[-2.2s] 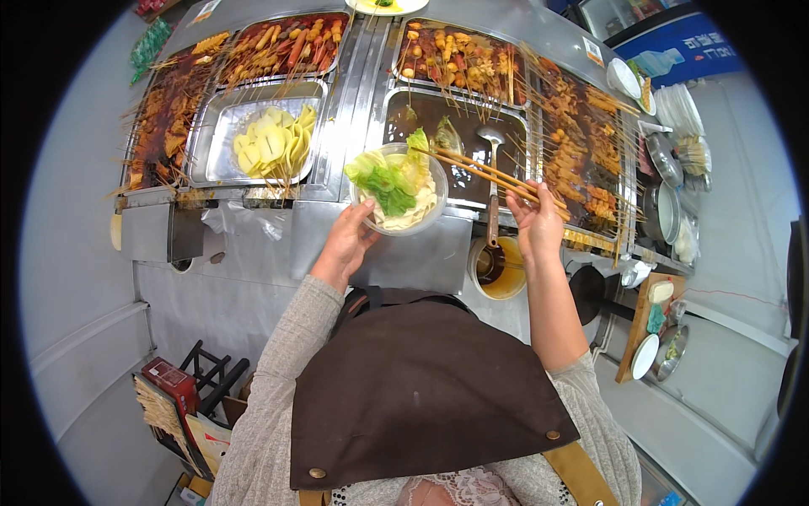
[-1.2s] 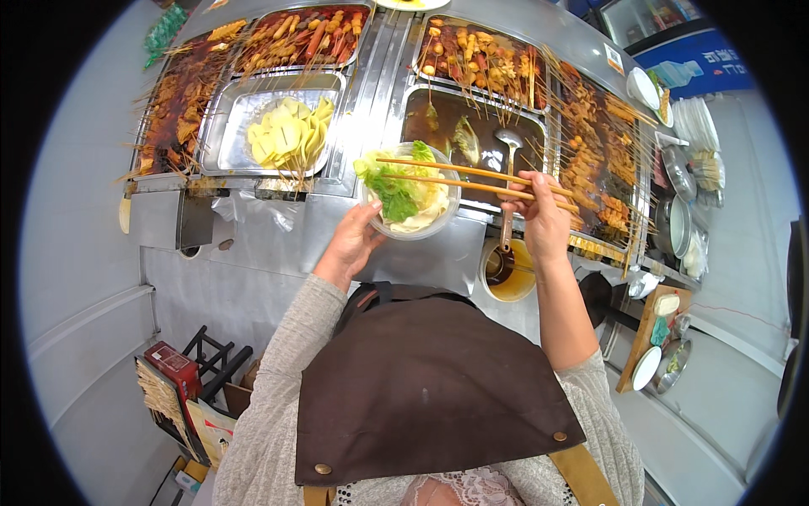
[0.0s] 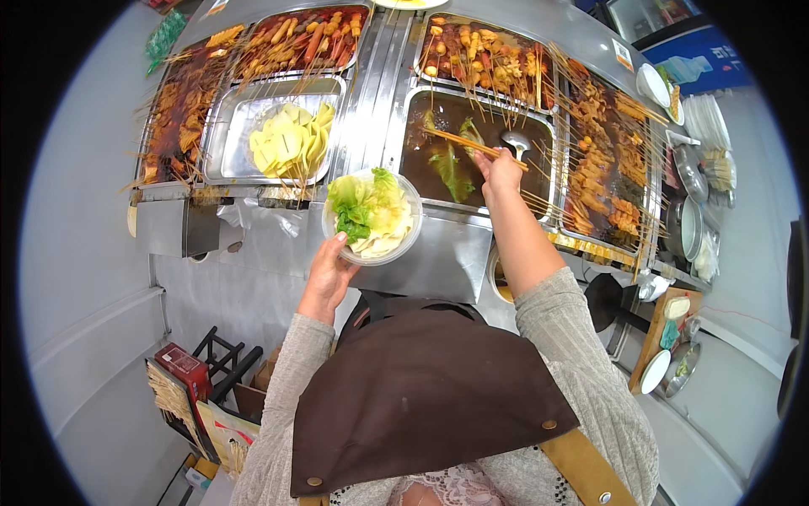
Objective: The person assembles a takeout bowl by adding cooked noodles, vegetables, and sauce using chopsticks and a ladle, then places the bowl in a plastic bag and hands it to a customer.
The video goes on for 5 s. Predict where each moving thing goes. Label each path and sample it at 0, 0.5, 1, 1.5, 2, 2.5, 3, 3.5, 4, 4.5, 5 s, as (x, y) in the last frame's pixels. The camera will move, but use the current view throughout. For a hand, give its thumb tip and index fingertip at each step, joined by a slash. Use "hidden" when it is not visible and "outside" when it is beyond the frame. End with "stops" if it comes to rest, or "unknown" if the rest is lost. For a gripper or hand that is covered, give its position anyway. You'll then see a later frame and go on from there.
clear plastic takeout bowl: (373, 218) (381, 194) (401, 184) (387, 196) (377, 206) (386, 191) (407, 181) (383, 194) (375, 204) (378, 196) (392, 185)
pair of long wooden chopsticks: (475, 147) (512, 169) (500, 216) (504, 204) (502, 187) (526, 187) (476, 208) (537, 183) (509, 175) (509, 185) (541, 185)
pale green lettuce leaf: (386, 199) (395, 176) (414, 153) hidden hidden hidden hidden hidden hidden hidden hidden
pale green lettuce leaf: (431, 124) (447, 142) (394, 190) (391, 196) (380, 206) (389, 192) hidden hidden hidden hidden hidden
bright green lettuce leaf: (450, 172) (450, 172) (450, 172) (450, 172) (459, 177) (464, 156) (394, 187) (371, 195) (365, 204) (367, 198) (381, 186)
large yellow-green lettuce leaf: (471, 133) (471, 133) (471, 133) (471, 133) (471, 133) (471, 133) (471, 133) (471, 133) (462, 154) (460, 158) (487, 150)
left hand: (340, 233)/(351, 226) (350, 208)/(362, 204) (365, 197)/(375, 195) (355, 211)/(365, 203) (345, 221)/(354, 214) (355, 207)/(364, 200) (370, 196)/(379, 191) (349, 209)/(359, 202) (344, 219)/(354, 212) (348, 212)/(356, 205) (360, 200)/(369, 194)
right hand: (504, 149)/(495, 149) (560, 179)/(545, 178) (553, 220)/(538, 213) (549, 210)/(535, 207) (533, 188)/(523, 188) (571, 198)/(557, 197) (536, 201)/(521, 203) (572, 197)/(562, 195) (549, 185)/(538, 185) (552, 206)/(543, 206) (587, 213)/(577, 212)

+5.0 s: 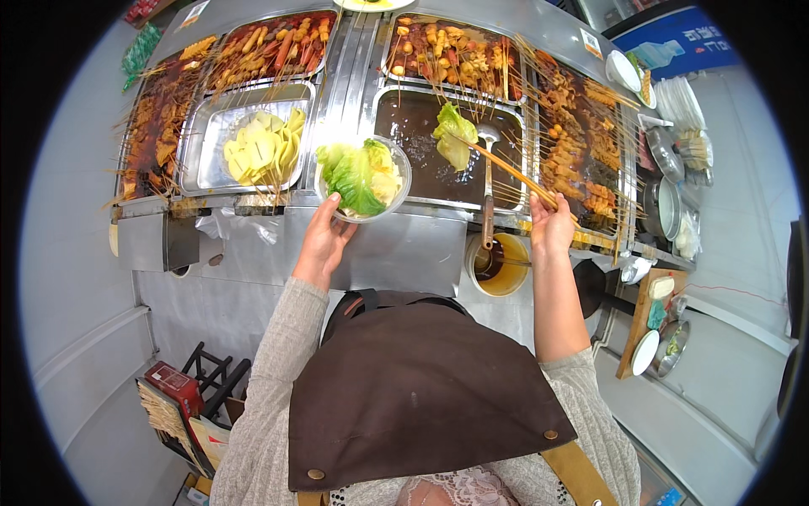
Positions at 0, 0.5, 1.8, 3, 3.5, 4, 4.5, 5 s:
clear plastic takeout bowl: (364, 180) (386, 164) (342, 204) (291, 291) (295, 312) (259, 333) (309, 353) (304, 345)
pair of long wooden chopsticks: (512, 171) (502, 163) (418, 187) (360, 203) (382, 152) stops
bright green lettuce leaf: (353, 181) (374, 166) (327, 211) (281, 300) (303, 331) (284, 343) (332, 348) (325, 335)
large yellow-green lettuce leaf: (454, 135) (418, 131) (318, 215) (303, 278) (282, 304) (235, 321) (274, 370) (274, 366)
pinch of chopped cilantro: hidden hidden hidden hidden hidden hidden (251, 383) (262, 369)
left hand: (334, 196)/(342, 191) (354, 180)/(360, 180) (305, 225)/(319, 217) (270, 328)/(284, 303) (297, 351)/(300, 328) (291, 352)/(282, 347) (343, 344)/(334, 345) (336, 335)/(328, 338)
right hand: (560, 194)/(551, 194) (569, 190)/(557, 191) (491, 182)/(474, 180) (361, 224)/(361, 219) (353, 218)/(347, 214) (197, 351)/(182, 371) (247, 362)/(248, 396) (259, 359)/(263, 373)

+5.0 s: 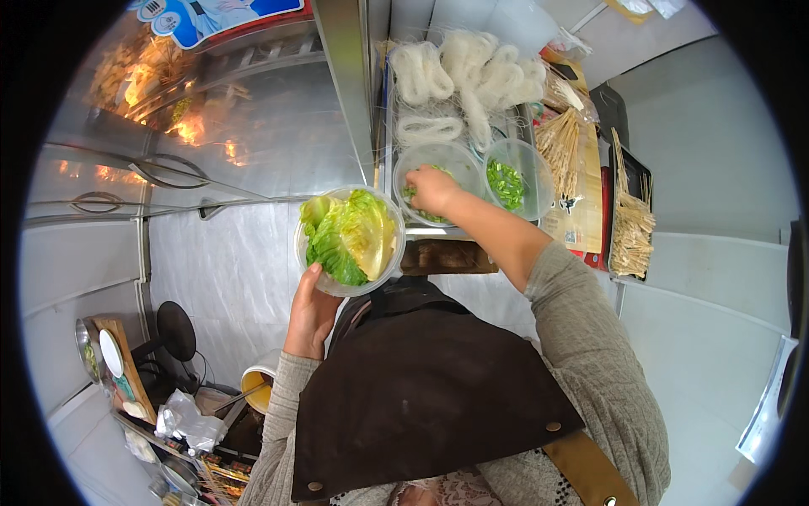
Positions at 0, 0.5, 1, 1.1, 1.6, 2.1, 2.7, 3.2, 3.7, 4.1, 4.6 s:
clear plastic takeout bowl: (350, 240) (360, 228) (363, 234) (365, 236) (362, 239) (359, 239) (358, 239) (417, 257) (475, 402) (429, 505) outside
metal ladle with dark handle: (241, 412) (241, 412) (241, 412) (241, 412) (241, 412) (241, 412) (241, 412) (241, 412) (241, 412) (241, 412) outside
bright green lettuce leaf: (331, 252) (345, 247) (346, 252) (349, 254) (345, 257) (343, 256) (341, 255) hidden hidden hidden hidden
large yellow-green lettuce leaf: (365, 231) (381, 246) (387, 230) (389, 232) (386, 234) (383, 233) (382, 233) (429, 286) (420, 447) outside outside
pinch of chopped cilantro: (412, 192) (353, 219) (355, 218) (358, 220) (356, 224) (351, 223) (351, 224) hidden hidden hidden hidden
pinch of chopped green onions: hidden hidden (486, 183) (486, 183) (469, 186) (477, 193) (477, 198) (431, 254) (468, 413) outside outside
left hand: (314, 262)/(332, 247) (322, 248)/(336, 236) (323, 254)/(340, 241) (324, 255)/(340, 241) (324, 259)/(339, 245) (321, 260)/(337, 245) (319, 258)/(336, 244) (378, 254)/(394, 247) (465, 398)/(468, 390) (439, 502)/(435, 494) outside
right hand: (414, 203)/(412, 187) (368, 219)/(366, 193) (488, 200)/(501, 178) (478, 201)/(495, 174) (463, 202)/(463, 181) (482, 223)/(478, 193) (473, 201)/(470, 193) (457, 265)/(456, 229) (487, 466)/(495, 469) outside outside

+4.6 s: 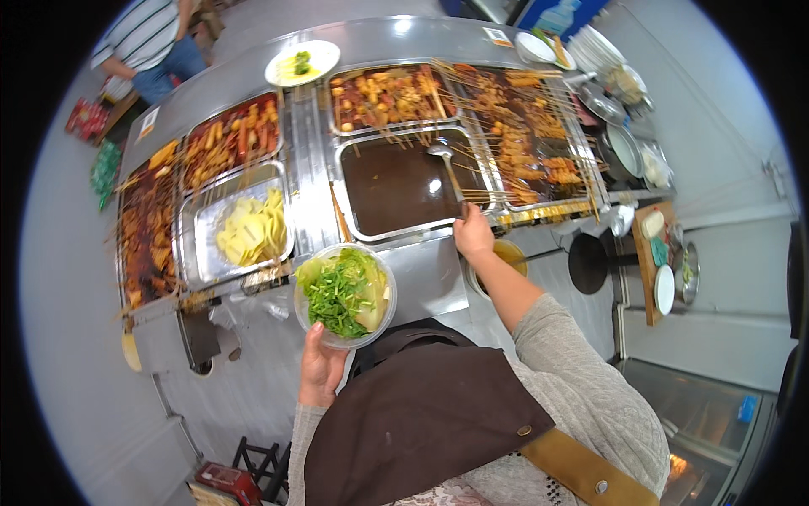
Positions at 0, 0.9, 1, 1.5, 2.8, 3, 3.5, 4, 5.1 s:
clear plastic takeout bowl: (345, 296) (479, 216) (498, 210) (536, 183) (543, 166) (513, 192) (423, 242) (413, 230) (428, 215)
metal ladle with dark handle: (454, 185) (583, 181) (586, 181) (605, 174) (626, 143) (590, 143) (498, 163) (516, 165) (523, 155)
large yellow-green lettuce leaf: (369, 291) (499, 218) (517, 213) (550, 185) (557, 166) (529, 189) (443, 231) (433, 219) (448, 206)
pinch of chopped green onions: (336, 295) (482, 208) (502, 201) (539, 174) (542, 158) (512, 184) (415, 240) (402, 230) (418, 215)
left hand: (318, 324)/(330, 304) (456, 227)/(456, 223) (476, 220)/(476, 218) (518, 186)/(512, 189) (526, 173)/(521, 176) (495, 207)/(490, 205) (405, 272)/(401, 264) (390, 258)/(391, 249) (405, 243)/(404, 234)
right hand: (461, 221)/(470, 207) (581, 204)/(575, 206) (584, 201)/(578, 206) (600, 192)/(596, 199) (635, 191)/(623, 186) (602, 190)/(591, 178) (514, 192)/(507, 183) (552, 189)/(536, 192) (547, 194)/(544, 177)

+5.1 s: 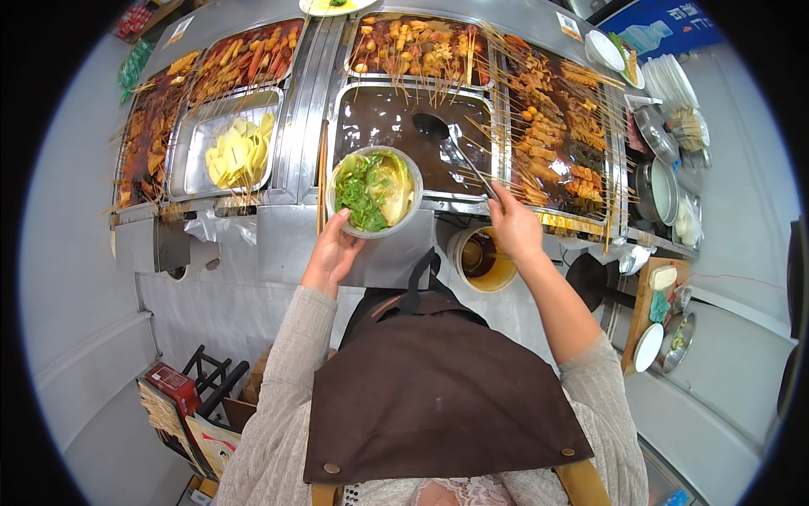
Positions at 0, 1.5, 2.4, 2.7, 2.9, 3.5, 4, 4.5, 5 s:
clear plastic takeout bowl: (374, 192) (389, 179) (493, 185) (515, 188) (521, 184) (534, 176) (530, 173) (516, 175) (509, 184)
metal ladle with dark handle: (465, 161) (459, 182) (577, 200) (580, 203) (589, 203) (608, 221) (602, 209) (599, 203) (586, 200)
large yellow-green lettuce leaf: (394, 188) (407, 183) (503, 187) (525, 191) (531, 187) (543, 183) (540, 184) (526, 178) (519, 186)
pinch of chopped green onions: (360, 190) (368, 179) (470, 175) (494, 178) (501, 173) (517, 166) (510, 163) (495, 163) (488, 173)
left hand: (345, 211)/(352, 203) (358, 201)/(364, 198) (453, 190)/(456, 188) (479, 189)/(478, 189) (487, 185)/(487, 188) (506, 176)/(503, 178) (501, 172)/(499, 173) (485, 177)/(484, 178) (476, 187)/(474, 186)
right hand: (492, 203)/(496, 186) (513, 243)/(510, 218) (582, 226)/(576, 228) (586, 223)/(584, 232) (598, 229)/(594, 235) (630, 259)/(616, 255) (616, 263)/(622, 243) (600, 238)/(601, 233) (592, 223)/(587, 228)

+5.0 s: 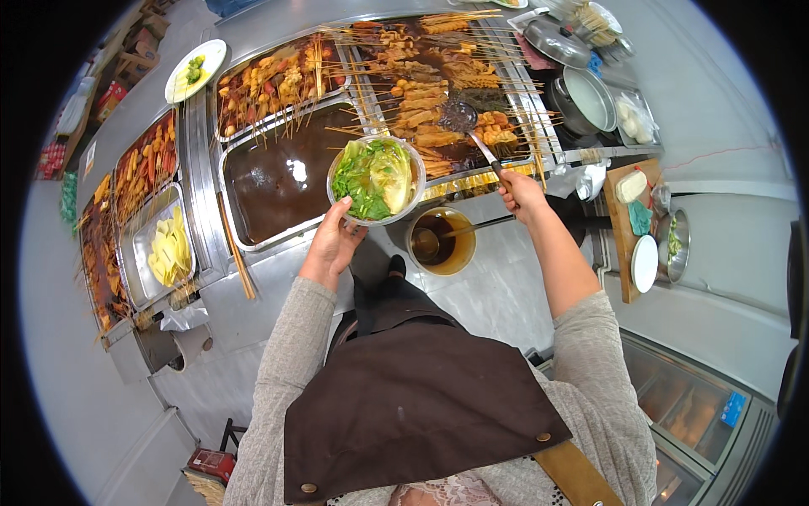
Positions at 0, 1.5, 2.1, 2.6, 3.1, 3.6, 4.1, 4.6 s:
clear plastic takeout bowl: (375, 181) (317, 227) (290, 280) stops
metal ladle with dark handle: (484, 151) (384, 203) (347, 210) (333, 175) (340, 168) stops
large yellow-green lettuce leaf: (393, 176) (336, 218) (305, 265) (307, 262) hidden hidden hidden hidden
pinch of chopped green onions: (356, 180) (302, 229) (280, 281) (284, 280) hidden hidden hidden hidden
left hand: (347, 199)/(351, 197) (295, 250)/(304, 243) (279, 301)/(288, 294) (276, 302)/(288, 287) (311, 415)/(312, 407) outside outside outside
right hand: (503, 171)/(501, 178) (455, 251)/(448, 223) (391, 247)/(387, 236) (357, 217)/(355, 194) (366, 210)/(358, 197) (289, 422)/(289, 417) (296, 463)/(297, 456) (300, 456)/(301, 448)

